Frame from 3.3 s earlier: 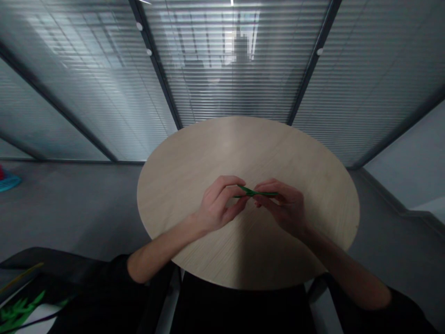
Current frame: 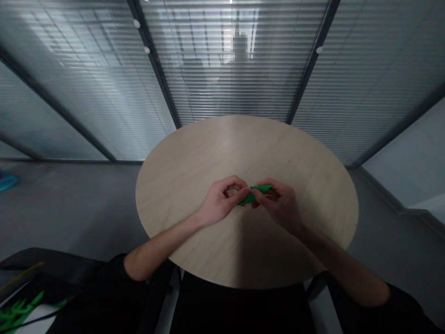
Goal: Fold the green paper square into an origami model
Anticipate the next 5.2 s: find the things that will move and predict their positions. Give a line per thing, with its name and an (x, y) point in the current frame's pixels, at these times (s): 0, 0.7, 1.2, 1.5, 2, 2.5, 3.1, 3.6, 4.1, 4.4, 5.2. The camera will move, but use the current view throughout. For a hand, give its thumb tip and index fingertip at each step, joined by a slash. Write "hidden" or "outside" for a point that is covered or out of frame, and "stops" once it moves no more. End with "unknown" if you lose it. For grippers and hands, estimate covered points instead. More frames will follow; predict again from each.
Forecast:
folded green origami paper: (253, 193) (251, 188) (252, 186) (251, 185) (252, 184) (252, 181) (250, 182) (245, 185) (245, 188) (244, 186) (242, 185)
left hand: (252, 189)/(246, 194) (253, 187)/(246, 194) (253, 188)/(245, 195) (257, 195)/(253, 202) (259, 202)/(254, 207) (257, 198)/(251, 204) (258, 200)/(252, 202) (252, 186)/(248, 193) (252, 187)/(249, 194) (251, 186)/(247, 194) (252, 187)/(244, 195)
right hand: (249, 192)/(253, 193) (251, 191)/(251, 196) (251, 190)/(252, 196) (253, 187)/(255, 196) (253, 186)/(257, 196) (251, 188)/(254, 198) (252, 188)/(255, 198) (247, 195)/(253, 203) (251, 187)/(248, 205) (245, 197)/(248, 204) (242, 203)/(242, 208)

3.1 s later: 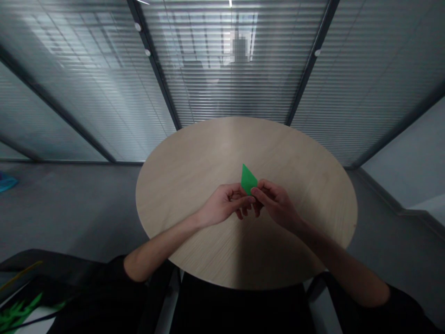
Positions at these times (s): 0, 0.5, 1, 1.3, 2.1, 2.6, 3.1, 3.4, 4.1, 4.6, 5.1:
folded green origami paper: (249, 183) (244, 186) (244, 188) (243, 187) (241, 186) (241, 186) (242, 186) (242, 187) (247, 185) (249, 185) (251, 183)
left hand: (257, 200)/(251, 203) (251, 186)/(247, 194) (251, 188)/(248, 194) (251, 187)/(246, 195) (252, 188)/(244, 196) (250, 186)/(243, 195) (252, 188)/(244, 197) (251, 186)/(245, 198) (247, 183)/(241, 181) (249, 187)/(245, 182) (247, 184)/(248, 182)
right hand: (251, 189)/(254, 199) (246, 195)/(252, 203) (251, 188)/(248, 206) (244, 198)/(248, 205) (241, 203)/(242, 209) (240, 214)/(241, 212) (242, 202)/(241, 213) (252, 188)/(243, 214) (248, 191)/(249, 204) (251, 188)/(250, 198) (254, 183)/(252, 195)

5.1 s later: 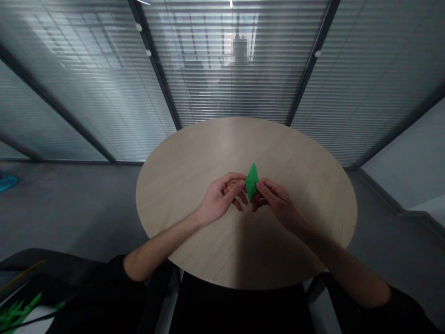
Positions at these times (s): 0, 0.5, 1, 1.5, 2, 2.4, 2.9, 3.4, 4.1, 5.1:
folded green origami paper: (252, 183) (252, 187) (253, 190) (254, 192) (254, 191) (251, 186) stops
left hand: (247, 184)/(248, 182) (248, 190)/(248, 175) (250, 199)/(253, 196) (249, 201)/(255, 197) (252, 200)/(253, 197) (248, 195)/(249, 192) (248, 197)/(251, 193) (248, 195)/(249, 192) (247, 192)/(246, 190) (248, 188)/(242, 189)
right hand: (255, 183)/(253, 195) (255, 183)/(255, 197) (254, 185)/(253, 192) (252, 188)/(251, 193) (255, 186)/(259, 188) (253, 195)/(255, 193) (255, 195)/(253, 196) (255, 195)/(253, 193) stops

